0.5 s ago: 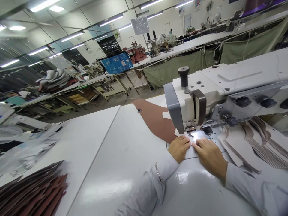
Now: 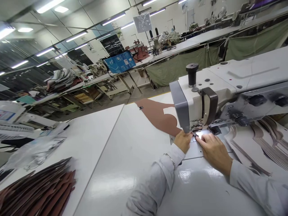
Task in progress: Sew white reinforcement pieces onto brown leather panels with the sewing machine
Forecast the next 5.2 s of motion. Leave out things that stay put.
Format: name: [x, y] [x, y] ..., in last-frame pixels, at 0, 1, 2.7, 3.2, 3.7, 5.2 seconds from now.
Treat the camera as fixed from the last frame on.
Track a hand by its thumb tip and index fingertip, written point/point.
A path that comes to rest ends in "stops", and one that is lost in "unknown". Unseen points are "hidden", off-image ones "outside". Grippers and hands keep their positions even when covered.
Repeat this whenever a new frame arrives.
white curved reinforcement piece: [173, 112] [167, 108] hidden hidden hidden hidden
brown leather panel: hidden hidden outside hidden hidden [170, 162]
left hand: [187, 138]/[192, 137] [181, 135]/[185, 128] unknown

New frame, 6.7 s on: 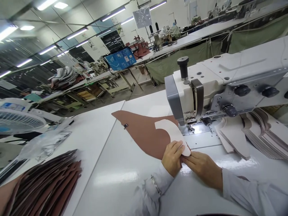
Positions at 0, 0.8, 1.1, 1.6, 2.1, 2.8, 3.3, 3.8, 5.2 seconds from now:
brown leather panel: [146, 133] [147, 133] [147, 133] [146, 131] [152, 121] [155, 119] stops
white curved reinforcement piece: [173, 131] [173, 132] [172, 132] [173, 129] [176, 122] [177, 122] [179, 124] [180, 128] [180, 128]
left hand: [181, 154]/[187, 148] [180, 152]/[185, 146] [179, 152]/[185, 147] [181, 150]/[187, 146] [186, 142]/[192, 138] [187, 142]/[193, 137] [187, 141]/[192, 138] [191, 139]/[193, 138] [194, 143]/[193, 142]
right hand: [188, 161]/[183, 162] [188, 161]/[183, 161] [189, 161]/[182, 161] [189, 158]/[183, 158] [194, 149]/[189, 150] [193, 149]/[189, 151] [192, 150]/[187, 150] [193, 154]/[184, 149] [203, 147]/[196, 143]

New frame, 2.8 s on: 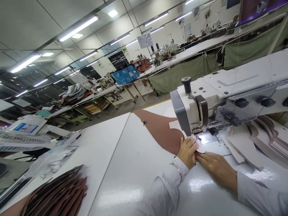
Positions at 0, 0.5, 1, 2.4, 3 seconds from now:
brown leather panel: [162, 130] [162, 129] [162, 128] [162, 129] [162, 123]
white curved reinforcement piece: [183, 132] [185, 133] [187, 137] [187, 138] [176, 118]
left hand: [195, 152]/[200, 147] [195, 151]/[200, 148] [199, 149]/[200, 148] [202, 153]/[202, 151] [192, 142]/[196, 142]
right hand: [202, 160]/[198, 162] [201, 160]/[196, 161] [202, 165]/[193, 160] [212, 157]/[204, 153] [205, 146]/[200, 142]

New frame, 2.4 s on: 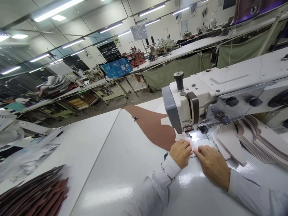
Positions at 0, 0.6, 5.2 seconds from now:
brown leather panel: [153, 127] [153, 120] hidden
white curved reinforcement piece: [178, 136] [169, 115] hidden
left hand: [192, 150]/[192, 149] [183, 139]/[187, 139] unknown
right hand: [201, 154]/[194, 150] [196, 143]/[191, 139] [253, 175]/[241, 165]

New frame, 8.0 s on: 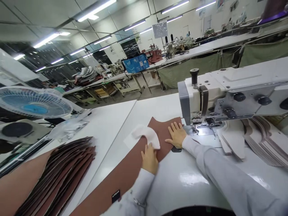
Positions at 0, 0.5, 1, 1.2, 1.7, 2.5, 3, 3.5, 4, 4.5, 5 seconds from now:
brown leather panel: [133, 165] [153, 151] [161, 127] [163, 127] [162, 126] [168, 116] [168, 116] [166, 117] [167, 112] [167, 112] [165, 114]
white curved reinforcement piece: [148, 133] [155, 130] [171, 119] [169, 118] [177, 127] [184, 127] [185, 127] [182, 126] [184, 125] stops
left hand: [153, 151]/[156, 148] [157, 149]/[159, 143] [181, 142]/[180, 131] [176, 139]/[175, 127] [184, 147]/[189, 143] [189, 143]/[195, 142] [189, 143]/[196, 144] [187, 146]/[193, 146] [190, 140]/[195, 140] stops
right hand: [165, 142]/[169, 127] [180, 176]/[176, 164] [197, 162]/[188, 156] [198, 158]/[189, 153] [198, 157]/[190, 154] [196, 152]/[190, 152] [196, 152]/[190, 152] [198, 150]/[193, 151] [201, 144]/[194, 145] stops

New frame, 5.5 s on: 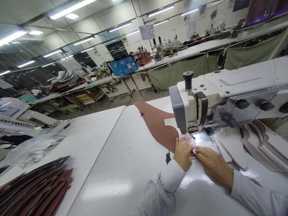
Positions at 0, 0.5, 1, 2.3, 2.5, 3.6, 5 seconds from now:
brown leather panel: [158, 125] [159, 123] [160, 123] [157, 117] [156, 116] [155, 117] hidden
white curved reinforcement piece: [180, 133] [181, 135] [182, 135] [172, 116] [171, 116] [173, 117] hidden
left hand: [188, 151]/[195, 150] [194, 146]/[194, 147] [193, 146]/[194, 148] [186, 139]/[190, 139] [185, 137]/[189, 137] [186, 136]/[187, 130] unknown
right hand: [202, 155]/[194, 156] [208, 155]/[200, 150] [207, 156]/[198, 150] [202, 145]/[194, 141] stops

